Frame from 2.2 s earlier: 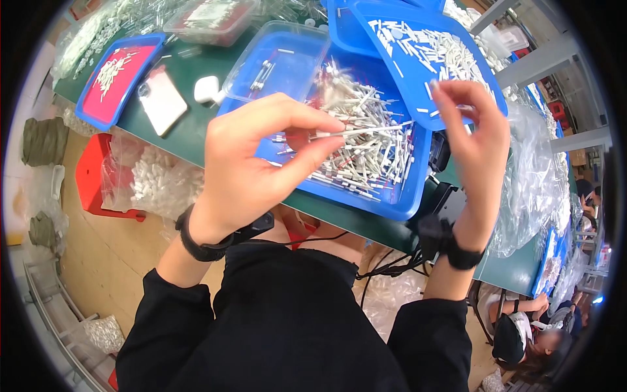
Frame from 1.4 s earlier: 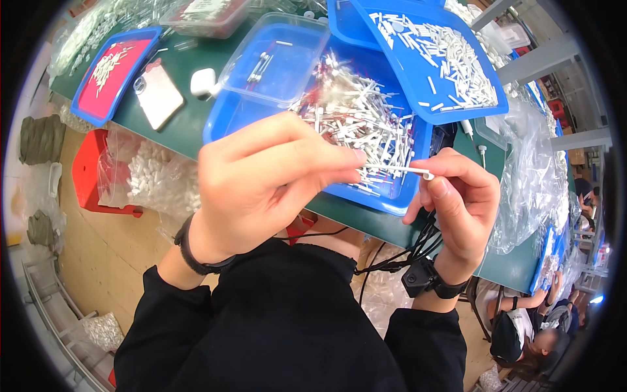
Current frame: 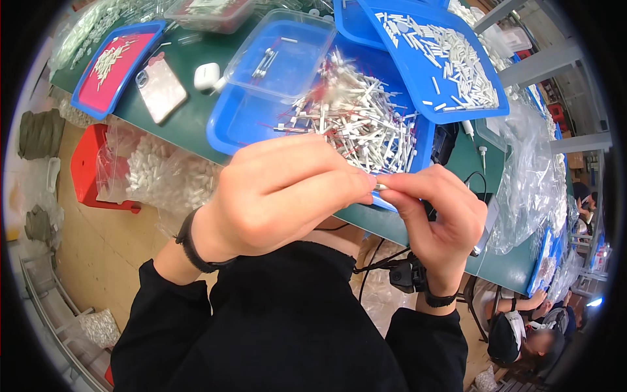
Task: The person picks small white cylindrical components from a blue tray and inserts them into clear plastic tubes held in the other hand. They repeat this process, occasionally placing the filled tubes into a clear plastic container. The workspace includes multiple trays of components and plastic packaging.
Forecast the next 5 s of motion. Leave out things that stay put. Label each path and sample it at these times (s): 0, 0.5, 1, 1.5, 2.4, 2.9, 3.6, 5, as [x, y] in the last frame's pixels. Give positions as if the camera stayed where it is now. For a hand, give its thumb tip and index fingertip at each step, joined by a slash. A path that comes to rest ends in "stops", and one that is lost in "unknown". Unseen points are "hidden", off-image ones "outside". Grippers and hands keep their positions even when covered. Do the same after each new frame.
thin pin with white collar: [377, 186] [373, 178] [370, 170] [352, 177] hidden hidden hidden hidden
small white sleeve: hidden hidden hidden hidden hidden [451, 73] [440, 107] hidden
left hand: [352, 191]/[361, 180] [349, 193]/[358, 184] [360, 186]/[365, 160] [329, 190]/[341, 163] [274, 57]/[278, 55] [282, 67]/[288, 60] [288, 36]/[297, 33] [359, 171]/[395, 157]
right hand: [383, 190]/[391, 182] [372, 200]/[388, 185] [382, 176]/[387, 167] [364, 180]/[363, 167] [430, 82]/[433, 83] [457, 66]/[456, 63] [443, 116]/[444, 105] [401, 177]/[407, 167]

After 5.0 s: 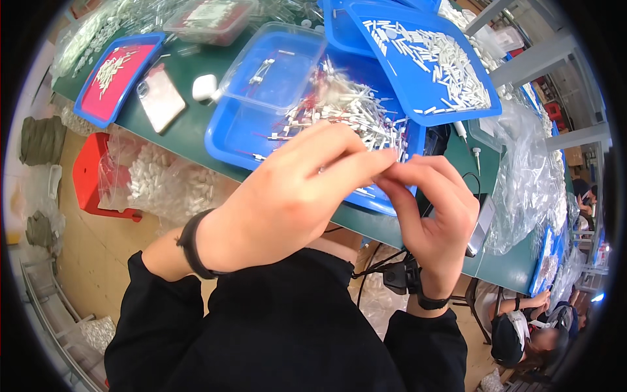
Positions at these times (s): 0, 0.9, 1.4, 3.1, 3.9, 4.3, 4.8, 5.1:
thin pin with white collar: hidden hidden hidden [345, 99] [365, 160] [361, 162] [355, 132] hidden
left hand: [346, 174]/[379, 159] [335, 173]/[356, 166] [267, 71]/[265, 69] [322, 107]/[331, 93] [350, 153]/[358, 144] [348, 168]/[348, 152] [341, 137]/[343, 120] [277, 68]/[265, 64]
right hand: [388, 179]/[392, 168] [376, 191]/[389, 178] [366, 93]/[374, 86] [421, 91]/[421, 82] [379, 160]/[384, 151] [373, 170]/[377, 155] [365, 141]/[364, 133] [380, 85]/[386, 81]

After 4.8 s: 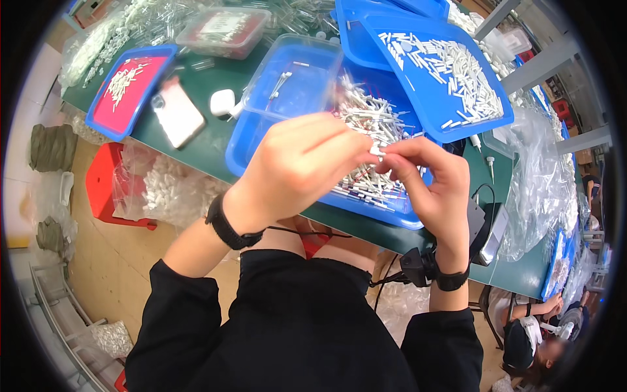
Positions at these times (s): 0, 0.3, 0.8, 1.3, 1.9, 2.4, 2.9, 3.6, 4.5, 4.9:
thin pin with white collar: hidden hidden hidden [339, 107] [368, 136] [377, 149] [393, 165] hidden hidden hidden
thin pin with white collar: hidden hidden hidden hidden hidden hidden hidden hidden [312, 74] [372, 142]
small white sleeve: hidden hidden hidden [397, 143] [409, 160] [400, 155] [400, 166] hidden hidden hidden
left hand: [364, 157]/[367, 142] [295, 82]/[282, 78] [291, 85]/[289, 79] [350, 116]/[356, 104] [375, 148]/[375, 132] [385, 159]/[389, 136] [370, 164]/[382, 158] [284, 93]/[278, 86] [312, 66]/[322, 65] [347, 150]/[366, 132]
right hand: [387, 160]/[386, 153] [399, 101]/[405, 98] [411, 80]/[416, 80] [397, 152]/[395, 139] [408, 171]/[403, 157] [407, 162]/[404, 153] [406, 172]/[410, 165] [423, 99]/[431, 90] [459, 101]/[461, 104] [428, 129]/[424, 111]

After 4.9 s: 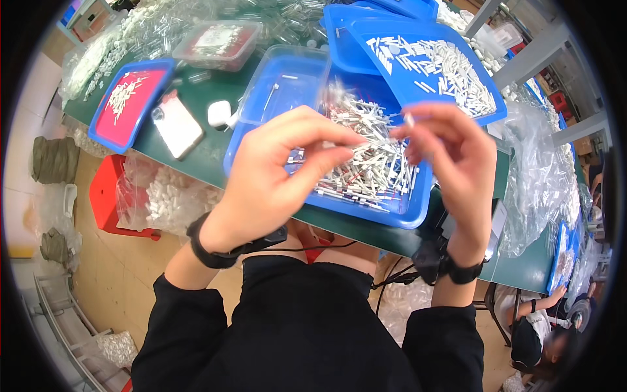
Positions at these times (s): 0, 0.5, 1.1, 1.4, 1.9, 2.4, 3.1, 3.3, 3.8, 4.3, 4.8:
thin pin with white collar: [361, 145] [388, 175] [386, 179] [386, 188] [389, 114] hidden hidden hidden hidden hidden hidden
thin pin with white collar and red wire: [270, 96] [270, 96] [270, 96] [270, 96] hidden hidden [339, 121] [356, 134] [358, 148] [377, 171] [380, 179]
small white sleeve: [409, 120] [424, 181] [397, 179] [392, 188] hidden hidden hidden hidden hidden hidden hidden
small white sleeve: hidden hidden hidden hidden hidden [418, 112] [437, 107] [408, 170] [410, 177] [401, 173] [387, 182]
left hand: [337, 153]/[354, 136] [352, 174]/[383, 163] [365, 178]/[388, 161] [356, 182]/[375, 171] [298, 79]/[291, 72] [284, 93]/[283, 92] [342, 134]/[336, 110] [358, 146]/[349, 120] [360, 159]/[347, 130] [361, 174]/[376, 160] [359, 175]/[378, 167]
right hand: [415, 129]/[410, 113] [427, 185]/[420, 169] [406, 187]/[409, 176] [395, 190]/[399, 179] [388, 118]/[396, 110] [428, 116]/[429, 107] [439, 118]/[438, 108] [405, 183]/[397, 167] [416, 188]/[401, 166] [406, 181]/[407, 171] [391, 186]/[390, 175]

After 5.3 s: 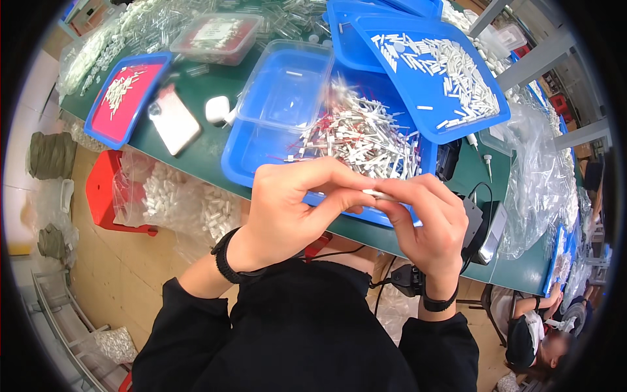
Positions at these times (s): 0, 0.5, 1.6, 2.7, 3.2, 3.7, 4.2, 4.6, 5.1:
clear empty plastic container: [285, 85] [285, 85] [249, 59] [303, 125] [213, 101] [134, 90] [154, 51] [216, 30] [208, 26]
clear container of pins with paper label: [218, 37] [218, 37] [218, 37] [218, 37] [218, 37] [214, 37] [257, 25] outside [280, 29]
thin pin with white collar and red wire: [372, 193] [355, 175] hidden hidden hidden hidden hidden hidden hidden
small white sleeve: [294, 73] [294, 73] [268, 29] hidden [450, 61] hidden hidden hidden hidden
left hand: [351, 189]/[365, 182] [354, 176]/[356, 171] [223, 122]/[236, 116] [261, 219]/[275, 213] [186, 174]/[195, 165] [139, 138]/[141, 128] [167, 74]/[167, 69] [223, 46]/[229, 45] [330, 155]/[242, 12]
right hand: [380, 203]/[387, 186] [375, 189]/[370, 167] [385, 145]/[394, 128] [300, 198]/[307, 191] [423, 56]/[425, 50] [238, 58]/[237, 45] [259, 10]/[257, 8] outside [325, 50]/[340, 43]

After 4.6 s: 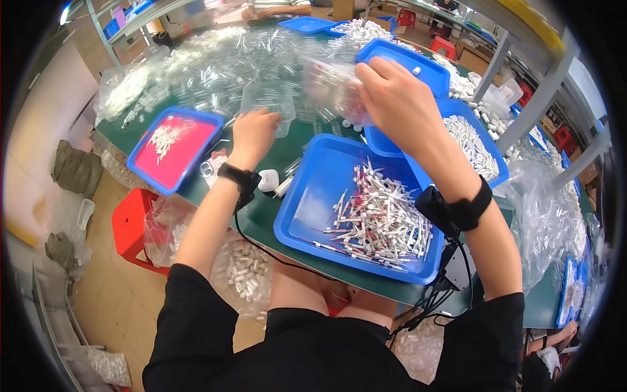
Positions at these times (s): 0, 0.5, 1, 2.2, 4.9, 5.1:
clear container of pins with paper label: [338, 90] [348, 148] [321, 196] [293, 203] [340, 336] [340, 338]
left hand: [273, 124]/[278, 123] [368, 227]/[308, 114] [332, 219]/[287, 175] [266, 206]/[299, 194] [330, 286]/[353, 273] [327, 286]/[352, 277]
right hand: [370, 92]/[365, 82] [373, 162]/[382, 160] [313, 237]/[311, 229] [256, 272]/[257, 259] [359, 241]/[364, 266] [359, 250]/[367, 277]

